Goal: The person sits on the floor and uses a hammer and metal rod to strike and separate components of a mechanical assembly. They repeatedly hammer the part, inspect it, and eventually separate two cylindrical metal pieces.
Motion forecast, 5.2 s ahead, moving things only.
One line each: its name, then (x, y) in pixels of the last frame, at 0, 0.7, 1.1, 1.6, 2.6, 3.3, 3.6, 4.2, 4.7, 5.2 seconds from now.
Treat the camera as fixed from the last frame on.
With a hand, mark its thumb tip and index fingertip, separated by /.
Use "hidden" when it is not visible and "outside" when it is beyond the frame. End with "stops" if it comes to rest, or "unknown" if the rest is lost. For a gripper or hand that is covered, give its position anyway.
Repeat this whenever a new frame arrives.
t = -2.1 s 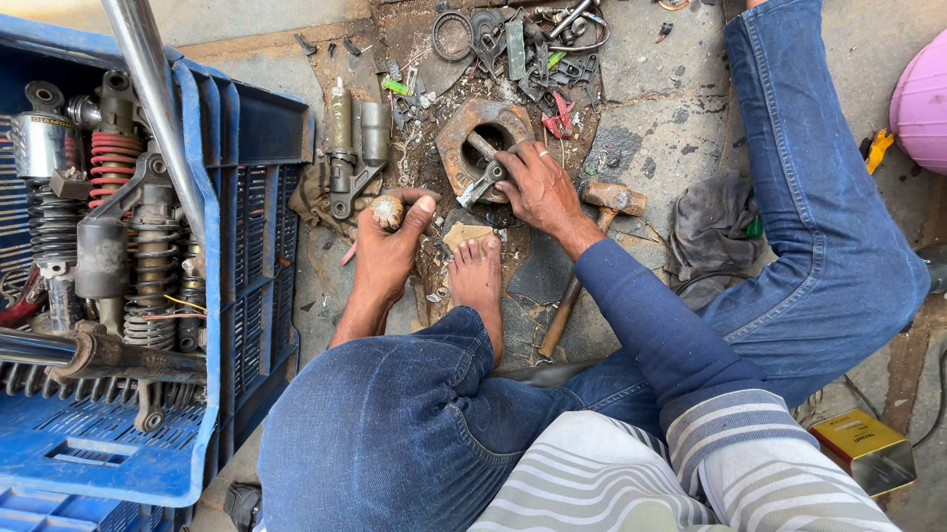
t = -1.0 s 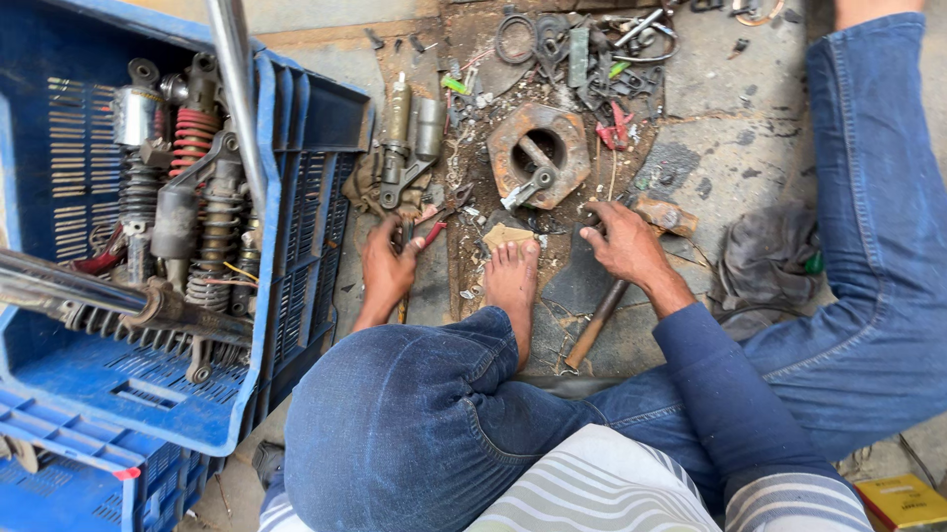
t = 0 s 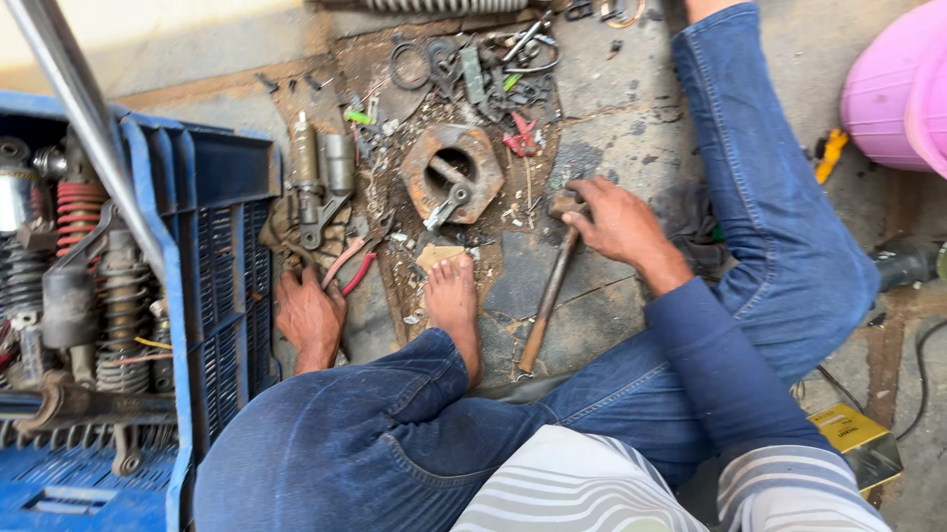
steel punch rod: hidden hidden outside (868, 133) (858, 232) (492, 201) (489, 210) (487, 219) (480, 226) (470, 205)
metal shock absorber eye mount: (447, 207) (447, 207) (447, 207) (447, 207) (447, 207) (471, 191) hidden hidden hidden hidden
left hand: (335, 284)/(313, 272) (391, 297)/(356, 290) (420, 308)/(386, 298) (433, 317)/(400, 307) (508, 278)/(517, 233) (484, 221)/(483, 208) (485, 222)/(490, 201) (486, 228)/(491, 207) (502, 220)/(508, 195) (500, 203)/(475, 216)
right hand: (565, 220)/(571, 187) (624, 231)/(632, 197) outside (874, 198)/(883, 181) (884, 257)/(927, 253) (495, 223)/(508, 198) (497, 227)/(505, 204) (494, 236)/(498, 212) (495, 243)/(486, 217) (559, 274)/(591, 279)

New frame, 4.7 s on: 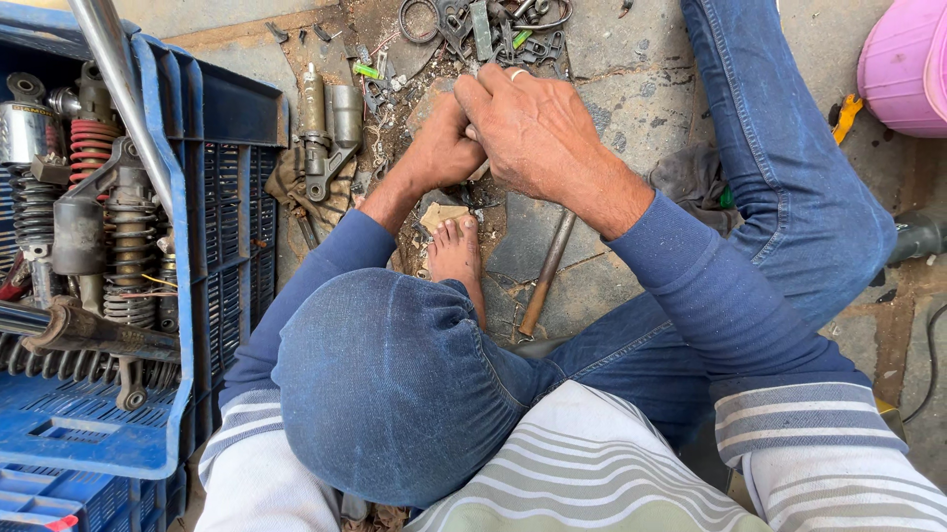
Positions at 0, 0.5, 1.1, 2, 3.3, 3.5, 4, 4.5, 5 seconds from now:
rusty wooden-handled hammer: (558, 248) (563, 235) (596, 221) (593, 182) (658, 131) (682, 118) (617, 201) (609, 204) (610, 209)
steel punch rod: (473, 130) (464, 109) (471, 109) (465, 114) (458, 107) (451, 97) (341, 195) (415, 147) (432, 154)
left hand: (496, 132)/(503, 105) (492, 97)/(468, 122) (505, 99)/(481, 121) (496, 112)/(503, 108) (485, 102)/(479, 114) (485, 89)/(451, 110) (444, 181)/(415, 134) (449, 149)/(452, 144) (461, 153)/(457, 151)
right hand: (485, 133)/(476, 99) (555, 207)/(587, 214) (567, 189)/(567, 193) (559, 203)/(560, 136) (586, 169)/(588, 165) (597, 167)/(589, 164) (592, 170)/(583, 190) (605, 160)/(597, 180) (599, 166)/(595, 185)

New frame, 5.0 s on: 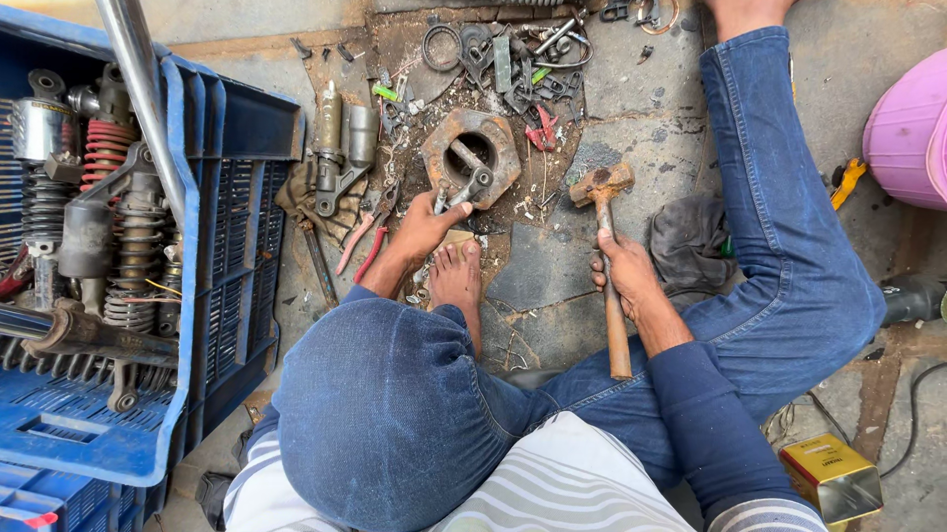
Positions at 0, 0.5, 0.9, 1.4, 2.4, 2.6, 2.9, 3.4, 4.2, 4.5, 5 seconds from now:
rusty wooden-handled hammer: (608, 254) (602, 255) (603, 258) (597, 256) (598, 255) (601, 256) (602, 260) (602, 260) (601, 259) (601, 262) (592, 272)
steel punch rod: (440, 202) (437, 204) (440, 208) (434, 202) (433, 202) (427, 205) (363, 162) (422, 146) (452, 161) (468, 181) (466, 189)
left hand: (468, 207)/(464, 201) (464, 203)/(437, 191) (461, 210)/(440, 202) (467, 211)/(435, 192) (467, 212)/(439, 197) (463, 205)/(435, 203) (394, 147)/(403, 179) (447, 122)/(451, 161) (483, 142)/(485, 173) (502, 162)/(482, 187) (498, 176)/(478, 193)
right hand: (600, 230)/(595, 247) (593, 234)/(588, 251) (592, 236)/(589, 252) (587, 236)/(583, 251) (587, 236)/(582, 252) (590, 237)/(586, 253) (591, 242)/(588, 256) (591, 242)/(589, 257) (591, 241)/(588, 257) (589, 245)/(587, 260) (574, 260)/(579, 272)

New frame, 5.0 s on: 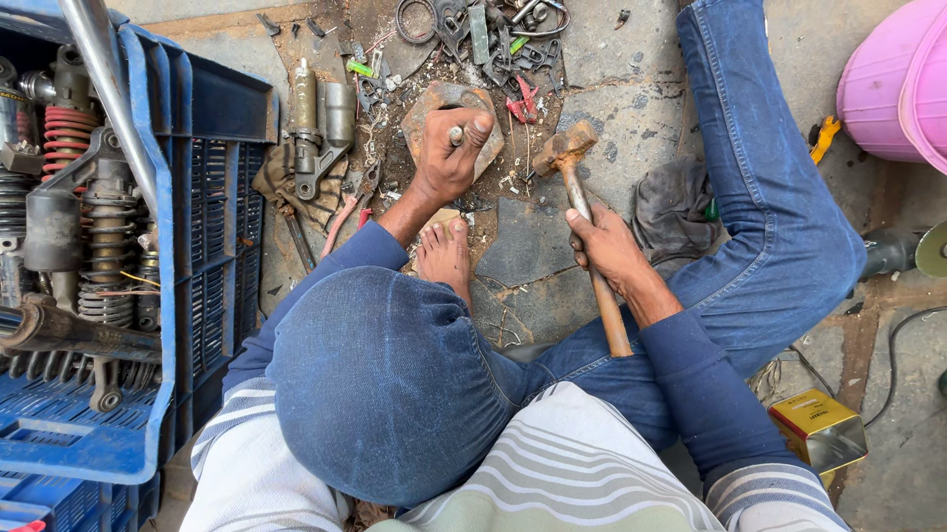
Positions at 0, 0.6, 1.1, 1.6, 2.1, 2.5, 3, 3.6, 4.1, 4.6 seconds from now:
rusty wooden-handled hammer: (586, 225) (576, 225) (578, 223) (576, 227) (595, 216) (567, 230) (551, 225) (713, 186) (600, 190) (531, 203)
steel punch rod: (456, 136) (441, 123) (448, 124) (456, 134) (463, 126) (468, 142) (465, 143) (459, 133) (461, 141) (460, 148)
left hand: (489, 117)/(468, 142) (473, 98)/(470, 130) (485, 102)/(472, 130) (491, 113)/(468, 138) (494, 108)/(473, 135) (495, 134)/(505, 131) (489, 141)/(494, 126) (477, 129)/(463, 142) (478, 141)/(472, 138) (470, 149)/(461, 146)
right hand: (567, 213)/(573, 226) (558, 216)/(562, 230) (561, 214)/(567, 231) (559, 219)/(564, 235) (578, 233)/(583, 230) (558, 271)/(577, 200) (550, 268)/(567, 183) (600, 265)/(591, 200) (536, 266)/(535, 179) (544, 282)/(532, 235)

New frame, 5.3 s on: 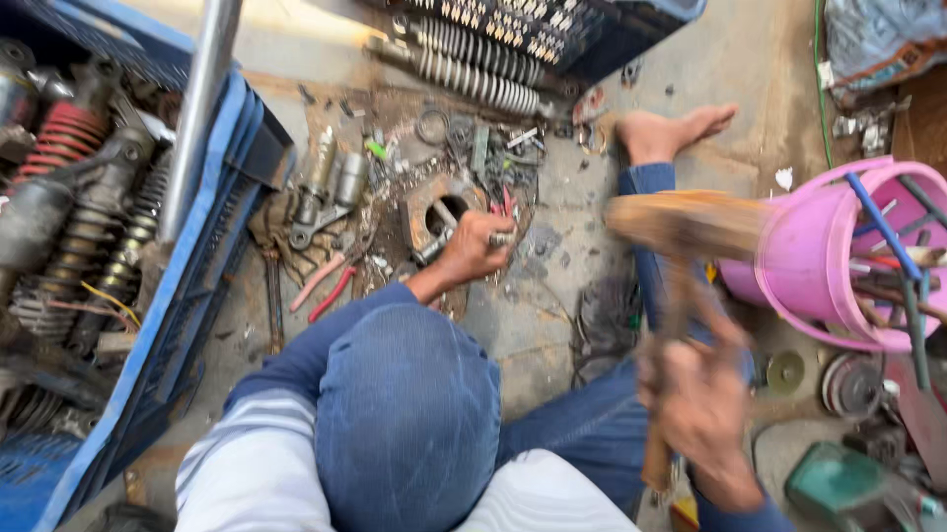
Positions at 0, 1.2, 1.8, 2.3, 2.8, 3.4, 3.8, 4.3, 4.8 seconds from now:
rusty wooden-handled hammer: (678, 303) (601, 330) (587, 340) (582, 341) (571, 340) (622, 298) (546, 295) (543, 282) (524, 284)
steel punch rod: (499, 239) (456, 193) (477, 220) (472, 226) (471, 219) (478, 225) stops
left hand: (505, 239)/(502, 235) (488, 189)/(459, 201) (515, 217)/(485, 224) (504, 219)/(478, 228) (506, 217)/(478, 225) (503, 226)/(481, 230) (516, 226)/(515, 217) (517, 216)/(519, 205) (513, 222)/(513, 208)
right hand: (664, 350)/(664, 303) (620, 332)/(627, 291) (617, 343)/(622, 304) (614, 338)/(616, 303) (602, 335)/(603, 301) (664, 342)/(687, 287) (571, 309)/(570, 252) (583, 299)/(582, 247) (574, 295)/(569, 246)

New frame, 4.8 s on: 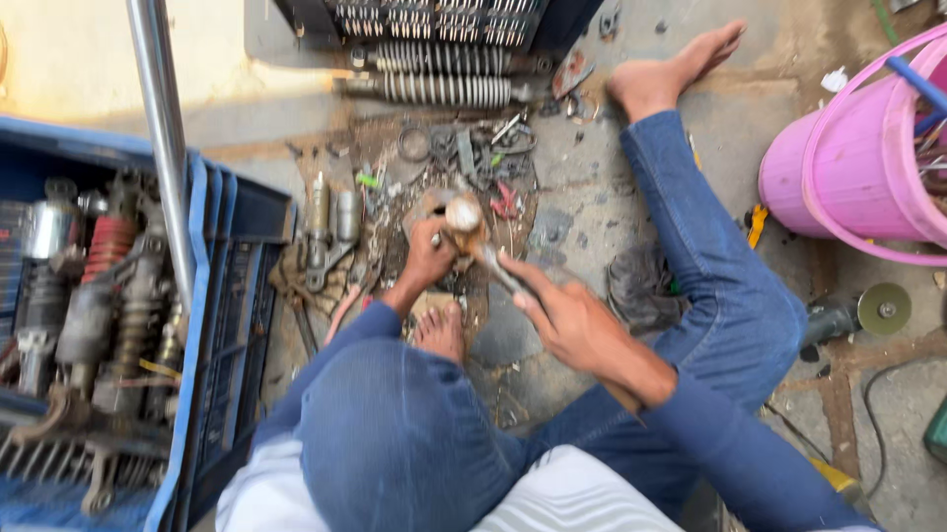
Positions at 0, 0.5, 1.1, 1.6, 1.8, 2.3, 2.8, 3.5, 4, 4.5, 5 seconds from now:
rusty wooden-handled hammer: (511, 281) (575, 255) (597, 266) (595, 262) stops
steel punch rod: (438, 239) (377, 229) (385, 308) (384, 273) (388, 284) (378, 288) (375, 266) (583, 196) (535, 225) (529, 243) (519, 253)
metal shock absorber eye mount: hidden (434, 234) (435, 236) (394, 257) (394, 257) (393, 271) (420, 254) (863, 355) (874, 452) (808, 455) (793, 465)
left hand: (471, 226)/(467, 212) (404, 221)/(385, 235) (446, 258)/(417, 251) (407, 270)/(410, 268) (406, 283)/(410, 279) (396, 295)/(415, 277) (396, 266)/(416, 261) (632, 206)/(614, 217) (565, 232)/(562, 246) (566, 241)/(563, 253) (560, 243)/(557, 253)
right hand: (514, 294)/(500, 245) (562, 247)/(570, 229) (583, 260)/(610, 233) (565, 264)/(591, 237) (508, 247)/(512, 231) (402, 235)/(397, 233) (438, 229)/(424, 231) (887, 355)/(877, 329) (902, 448)/(902, 448) (832, 441)/(829, 435) (800, 453)/(811, 444)

